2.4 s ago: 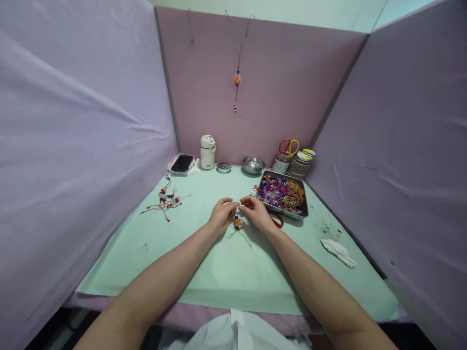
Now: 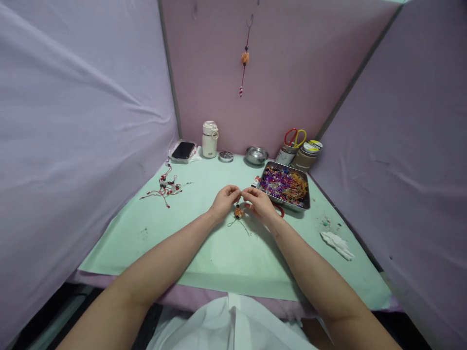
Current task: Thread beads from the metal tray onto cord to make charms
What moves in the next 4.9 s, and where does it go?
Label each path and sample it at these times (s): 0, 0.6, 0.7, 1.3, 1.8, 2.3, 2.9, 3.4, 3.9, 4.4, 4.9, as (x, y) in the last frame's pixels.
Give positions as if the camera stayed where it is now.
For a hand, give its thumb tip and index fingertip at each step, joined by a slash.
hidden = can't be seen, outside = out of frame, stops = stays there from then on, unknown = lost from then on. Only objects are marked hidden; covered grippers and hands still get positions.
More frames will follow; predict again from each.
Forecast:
left hand: (242, 190)/(240, 192) (239, 190)/(237, 190) (239, 190)/(238, 190) (243, 196)/(238, 188) (239, 200)/(238, 189) (241, 196)/(235, 189) (240, 192)/(233, 188) stops

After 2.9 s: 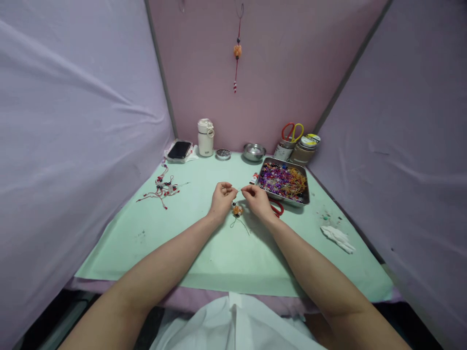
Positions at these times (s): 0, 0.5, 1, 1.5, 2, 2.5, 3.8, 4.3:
cord charm with orange bead: (237, 210) (236, 209) (237, 210) (237, 210) (234, 209) (231, 209) stops
left hand: (237, 190)/(230, 186) (237, 190)/(230, 186) (238, 189)/(233, 187) (240, 193)/(238, 194) (239, 190)/(239, 192) (240, 189)/(238, 191) (220, 178)/(221, 179) (224, 196)/(226, 192)
right hand: (243, 192)/(241, 192) (242, 191)/(239, 191) (243, 190)/(241, 191) (243, 191)/(241, 192) (242, 190)/(241, 192) (242, 190)/(241, 191) (235, 215)/(233, 215) (236, 209)/(234, 211)

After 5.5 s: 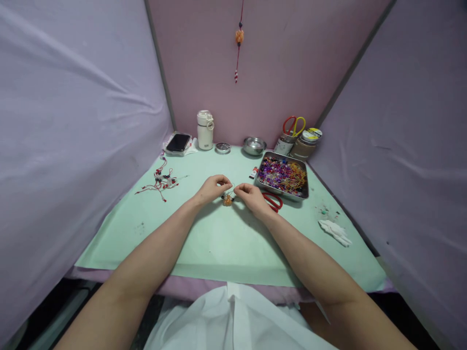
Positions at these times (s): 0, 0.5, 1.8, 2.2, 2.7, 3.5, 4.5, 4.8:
cord charm with orange bead: (228, 200) (228, 200) (227, 213) (229, 205) (230, 199) (233, 193) (231, 195) (232, 197)
left hand: (232, 185)/(231, 187) (233, 185)/(232, 187) (237, 191)/(231, 194) (223, 210)/(227, 206) (239, 187)/(241, 183) (238, 187)/(236, 190) stops
right hand: (235, 190)/(236, 192) (234, 189)/(239, 184) (245, 182)/(248, 179) (244, 183)/(247, 180) (236, 188)/(240, 185) (240, 187)/(241, 182) (255, 174)/(254, 172) (275, 169)/(271, 169)

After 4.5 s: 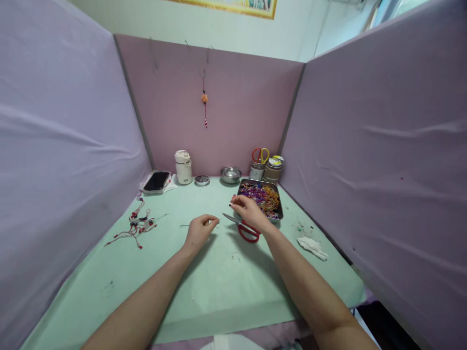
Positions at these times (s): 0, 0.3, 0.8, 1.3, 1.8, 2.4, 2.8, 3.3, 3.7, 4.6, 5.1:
cord charm with orange bead: (212, 229) (214, 231) (215, 232) (215, 232) (215, 233) (215, 232) (211, 228) (202, 230) (202, 232) (211, 231) (212, 228)
small bead: hidden hidden hidden hidden hidden hidden hidden hidden (245, 192) (220, 220) (221, 220)
left hand: (218, 220)/(218, 223) (219, 221)/(219, 224) (220, 223)/(220, 225) (220, 223)/(220, 226) (220, 224)/(220, 226) (220, 223)/(220, 226) (216, 217)/(215, 220) (209, 209)/(207, 213) (211, 212)/(209, 215) (217, 218)/(217, 219) (217, 219)/(218, 220)
right hand: (233, 206)/(232, 203) (251, 197)/(248, 198) (251, 196)/(247, 193) (252, 198)/(249, 199) (252, 199)/(248, 200) (245, 196)/(242, 198) (244, 197)/(243, 197) (246, 198)/(245, 198) (246, 194)/(244, 194) (221, 219)/(223, 216) (221, 220)/(223, 217)

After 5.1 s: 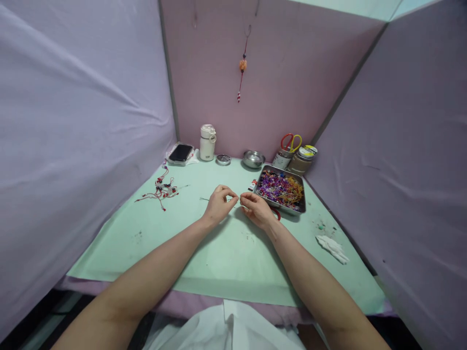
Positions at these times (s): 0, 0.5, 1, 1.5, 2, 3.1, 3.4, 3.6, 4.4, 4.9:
left hand: (237, 197)/(238, 199) (237, 198)/(238, 199) (237, 198)/(238, 199) (238, 198)/(237, 200) (237, 198)/(237, 200) (230, 196)/(232, 195) (231, 191)/(235, 189) (238, 192)/(241, 191) (239, 196)/(237, 198) (238, 197)/(236, 199)
right hand: (242, 199)/(243, 196) (241, 199)/(243, 196) (241, 200)/(242, 197) (239, 200)/(241, 199) (240, 200)/(241, 199) (250, 192)/(249, 195) (250, 192)/(249, 195) (250, 192)/(249, 195) (243, 197)/(242, 200) (260, 186)/(257, 187)

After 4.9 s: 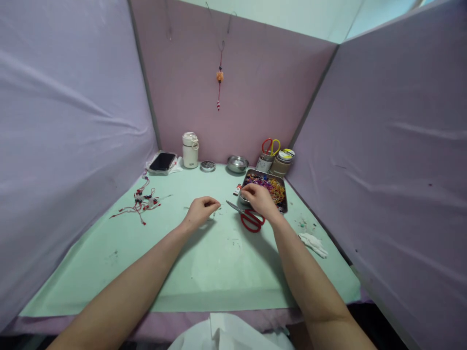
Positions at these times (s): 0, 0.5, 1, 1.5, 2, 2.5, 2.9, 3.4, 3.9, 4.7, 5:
right hand: (243, 192)/(241, 193) (251, 187)/(250, 188) (251, 187)/(250, 186) (226, 198)/(225, 196) (224, 201)/(225, 198) (221, 203)/(224, 200) stops

